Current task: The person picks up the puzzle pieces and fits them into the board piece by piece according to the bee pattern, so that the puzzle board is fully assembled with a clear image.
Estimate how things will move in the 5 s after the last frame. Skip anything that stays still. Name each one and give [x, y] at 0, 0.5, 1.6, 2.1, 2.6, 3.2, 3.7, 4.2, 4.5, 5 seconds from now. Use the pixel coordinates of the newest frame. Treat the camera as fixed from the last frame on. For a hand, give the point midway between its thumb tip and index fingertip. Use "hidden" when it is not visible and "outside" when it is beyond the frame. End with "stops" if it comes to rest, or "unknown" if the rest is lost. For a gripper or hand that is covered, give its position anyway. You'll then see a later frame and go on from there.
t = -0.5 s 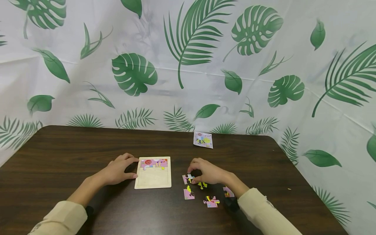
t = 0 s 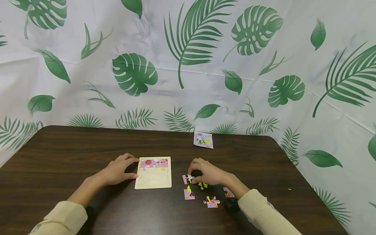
pink and pale blue puzzle piece: [189, 179] [188, 179] [188, 179] [188, 178] [188, 177] [183, 173] [173, 170] [162, 167] [157, 167] [148, 169]
right hand: [192, 180] [191, 179] [192, 179] [192, 178] [191, 178] [186, 173] [176, 169] [166, 168] [162, 167] [153, 170]

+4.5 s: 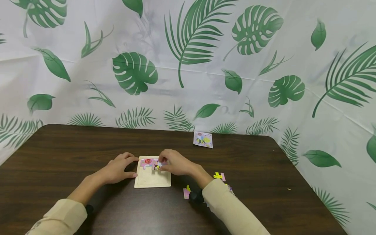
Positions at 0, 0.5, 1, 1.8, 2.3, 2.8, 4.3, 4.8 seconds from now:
pink and pale blue puzzle piece: [157, 166] [148, 168] [146, 169] stops
right hand: [161, 166] [153, 169] [150, 170] stops

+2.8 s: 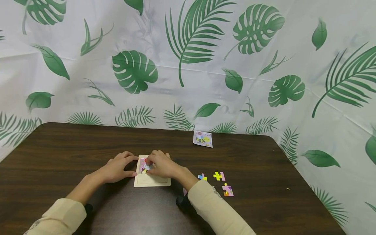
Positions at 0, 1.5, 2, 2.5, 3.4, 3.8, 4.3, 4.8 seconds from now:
right hand: [149, 170] [149, 171] [149, 171] [148, 170] [157, 165] [170, 162] [191, 164] [203, 172]

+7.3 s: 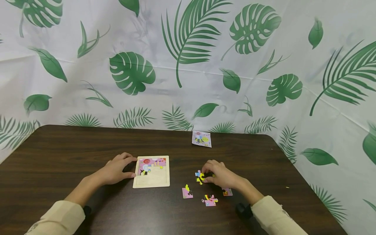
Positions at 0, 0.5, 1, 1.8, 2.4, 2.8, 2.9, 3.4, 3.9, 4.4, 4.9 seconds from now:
blue puzzle piece with yellow and black stripes: [200, 177] [200, 177] [201, 175] [197, 173] [187, 170] [178, 169] [176, 169] [165, 170] [156, 169] [153, 169] [153, 169]
right hand: [204, 179] [204, 178] [205, 177] [201, 173] [191, 171] [183, 170] [180, 170] [169, 169] [161, 169] [158, 169] [157, 170]

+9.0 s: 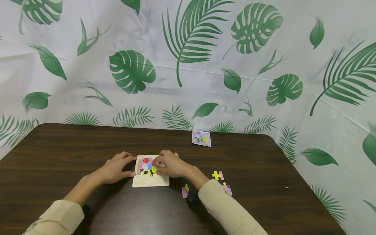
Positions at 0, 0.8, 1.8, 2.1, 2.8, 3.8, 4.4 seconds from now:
right hand: [156, 169] [175, 164] [214, 168] [221, 171] [222, 176] stops

